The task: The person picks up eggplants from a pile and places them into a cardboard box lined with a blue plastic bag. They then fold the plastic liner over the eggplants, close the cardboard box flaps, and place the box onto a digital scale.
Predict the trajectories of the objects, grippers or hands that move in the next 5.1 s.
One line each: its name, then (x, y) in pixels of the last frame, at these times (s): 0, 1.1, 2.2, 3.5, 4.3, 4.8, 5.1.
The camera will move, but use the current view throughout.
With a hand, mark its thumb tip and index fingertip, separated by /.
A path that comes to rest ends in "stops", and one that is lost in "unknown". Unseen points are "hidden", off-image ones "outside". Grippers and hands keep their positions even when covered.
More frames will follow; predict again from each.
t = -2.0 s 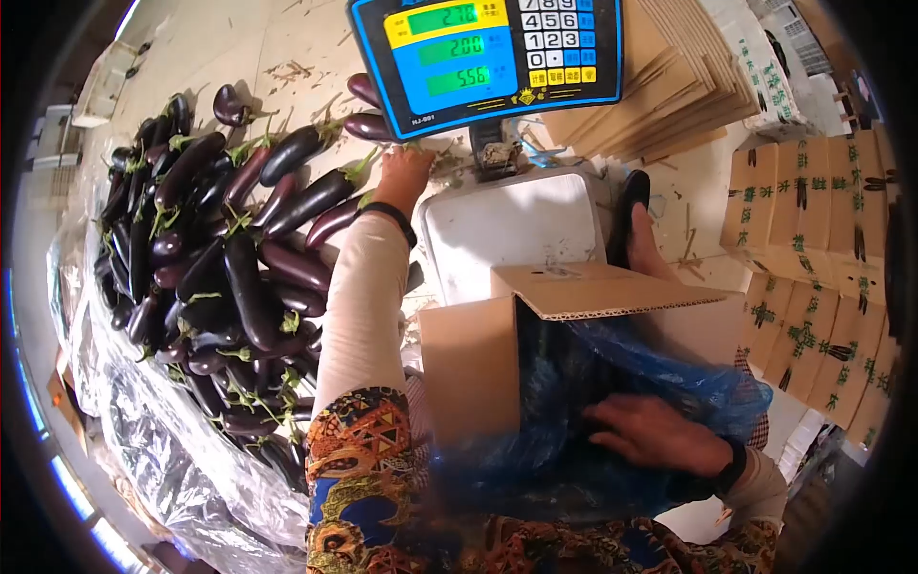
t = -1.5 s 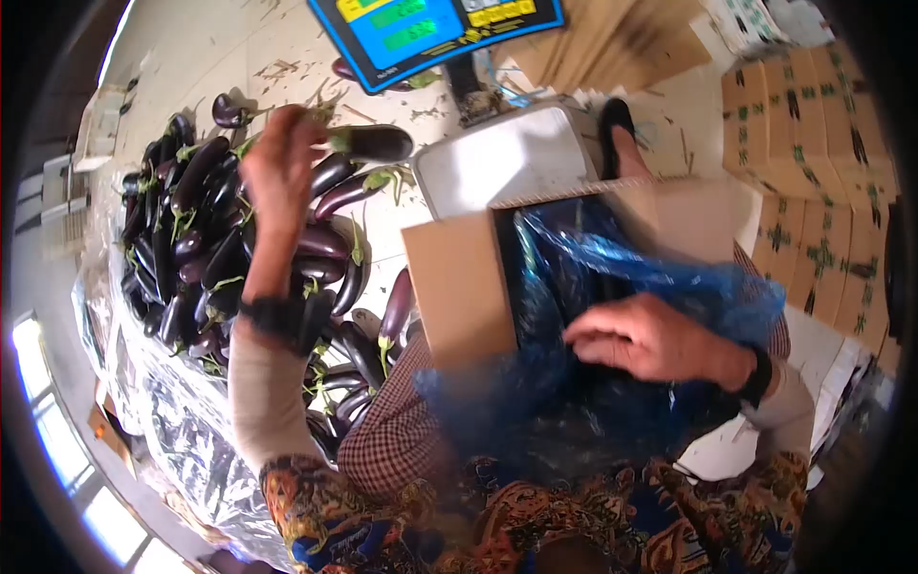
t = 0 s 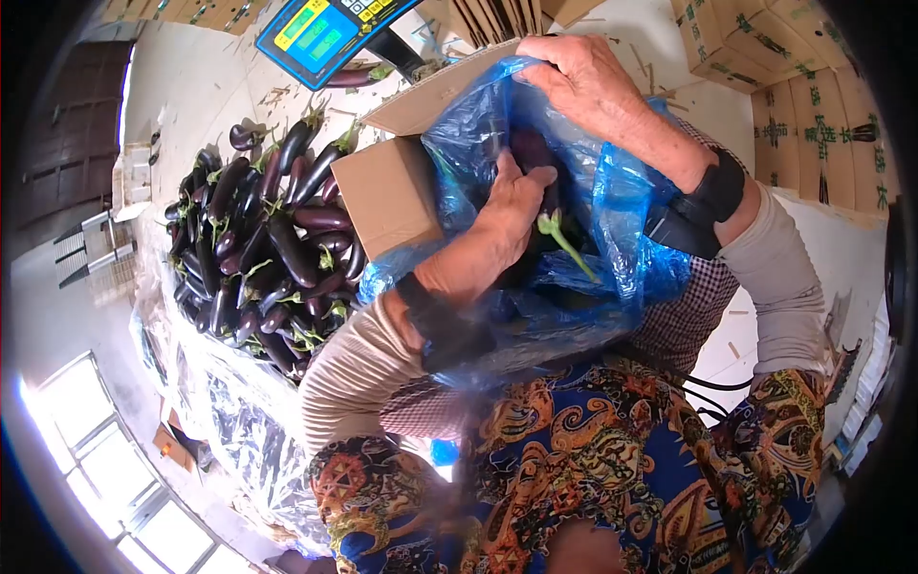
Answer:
short dark purple eggplant: (534, 158) (524, 147) (444, 206) hidden hidden hidden hidden
long purple eggplant with green stem: hidden hidden (399, 258) (507, 233) (570, 209) (558, 202) (559, 205)
blue plastic liner bag: (559, 230) (555, 233) (455, 273) (537, 250) (554, 236) (539, 231) (529, 225)
left hand: (552, 174)/(536, 148) (561, 199)/(557, 191) (392, 295)/(378, 285) (486, 273)/(471, 229) (550, 228)/(578, 211) (551, 239)/(572, 212) (552, 237)/(568, 208)
right hand: (525, 70)/(529, 58) (531, 67)/(529, 50) (533, 383)/(502, 367) (592, 144)/(556, 81) (602, 121)/(585, 72) (541, 130)/(511, 83) (519, 59)/(532, 57)

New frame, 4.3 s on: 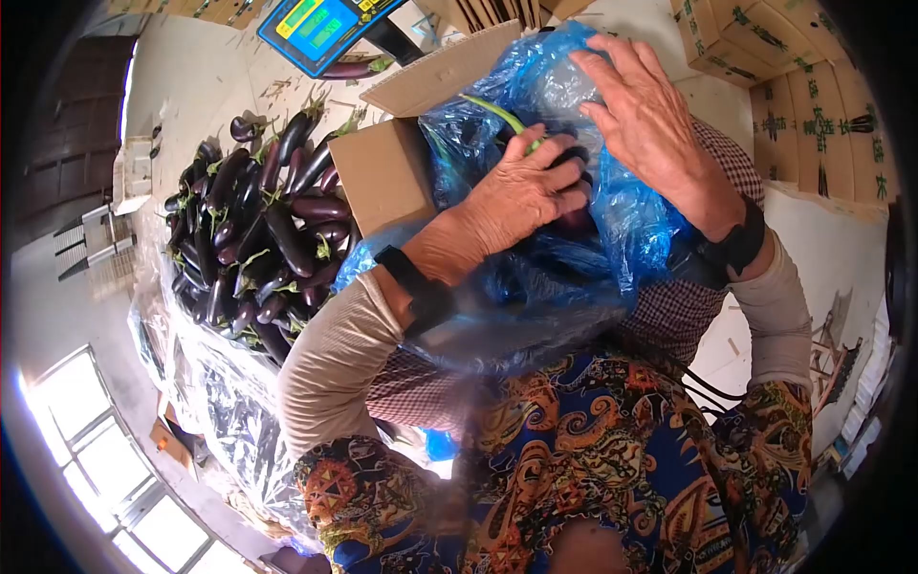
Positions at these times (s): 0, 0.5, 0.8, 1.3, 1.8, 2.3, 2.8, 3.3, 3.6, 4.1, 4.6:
long purple eggplant with green stem: (569, 194) (554, 189) (552, 193) (547, 202) (566, 220) (563, 217) (547, 209) stops
blue plastic liner bag: (552, 215) (538, 213) (528, 206) (520, 211) (530, 197) (540, 197) (528, 206) (527, 228) (502, 242) (498, 225) (507, 237)
left hand: (549, 210)/(577, 193) (550, 222)/(571, 194) (551, 220)/(566, 190) (560, 253)/(580, 234) (567, 275)/(593, 269) (556, 268)/(585, 256) (485, 174)/(485, 150) (441, 242)/(449, 228) (457, 206)/(459, 166) (442, 118)/(440, 108) (482, 202)/(492, 194)
right hand: (600, 100)/(582, 51) (539, 111)/(509, 63) (517, 40)/(529, 38) (499, 10)/(515, 13) outside outside (516, 17)/(536, 49) (553, 249)/(537, 242) (548, 256)/(514, 246) (529, 205)/(514, 192) (531, 196)/(530, 187)

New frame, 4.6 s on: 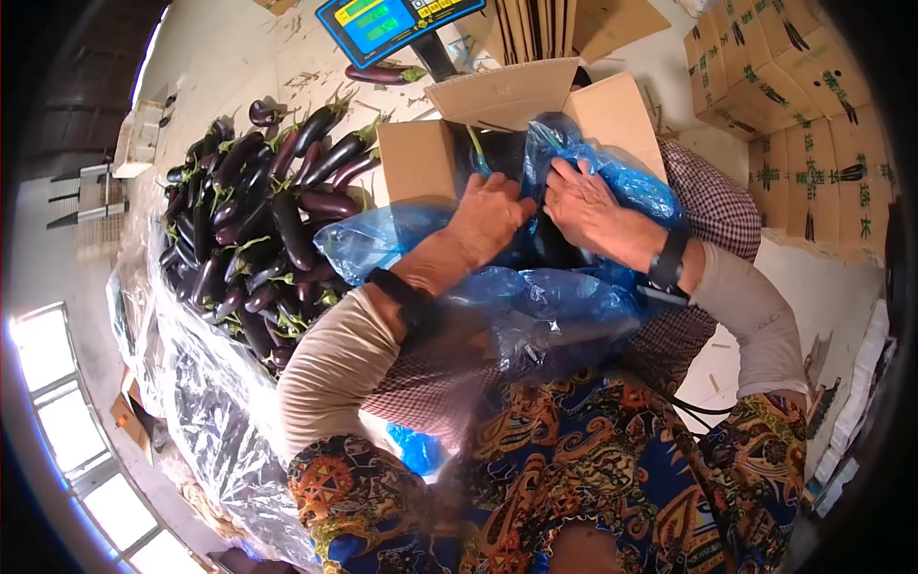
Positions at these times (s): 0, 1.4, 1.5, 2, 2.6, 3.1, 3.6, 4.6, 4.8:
blue plastic liner bag: (524, 251) (520, 259) (534, 260) (554, 250) (543, 236) (543, 233) (535, 220) (540, 193) (529, 196)
left hand: (509, 214)/(519, 207) (502, 247)/(519, 222) (476, 230)/(484, 183) (473, 318)/(471, 293) (490, 167)/(473, 148) (495, 151)/(482, 137) (456, 141)/(457, 114) (486, 186)/(488, 177) (486, 175)/(484, 157)
right hand: (551, 215)/(551, 208) (569, 168)/(577, 152) (612, 180)/(615, 146) (637, 294)/(637, 282) (547, 202)/(520, 171) (527, 151)/(523, 149) (538, 122)/(538, 116) (594, 177)/(585, 160) (529, 193)/(516, 181)

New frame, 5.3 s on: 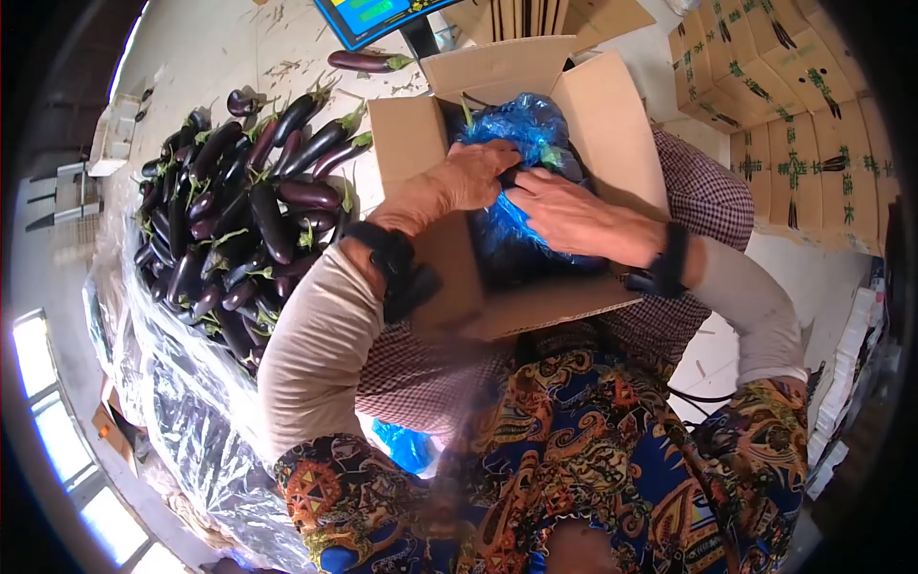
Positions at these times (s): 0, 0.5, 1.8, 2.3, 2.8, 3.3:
blue plastic liner bag: (524, 179) (525, 189) (531, 218) (534, 204) stops
left hand: (493, 187)/(520, 154) (491, 179)/(514, 140) (487, 139)/(493, 116) (516, 182)/(505, 122) (527, 237)/(514, 135) (516, 226)/(508, 129)
right hand: (538, 215)/(514, 194) (572, 198)/(566, 174) (513, 185)/(501, 152) (594, 296)/(582, 266) (643, 150)/(651, 121) (549, 234)/(593, 160)

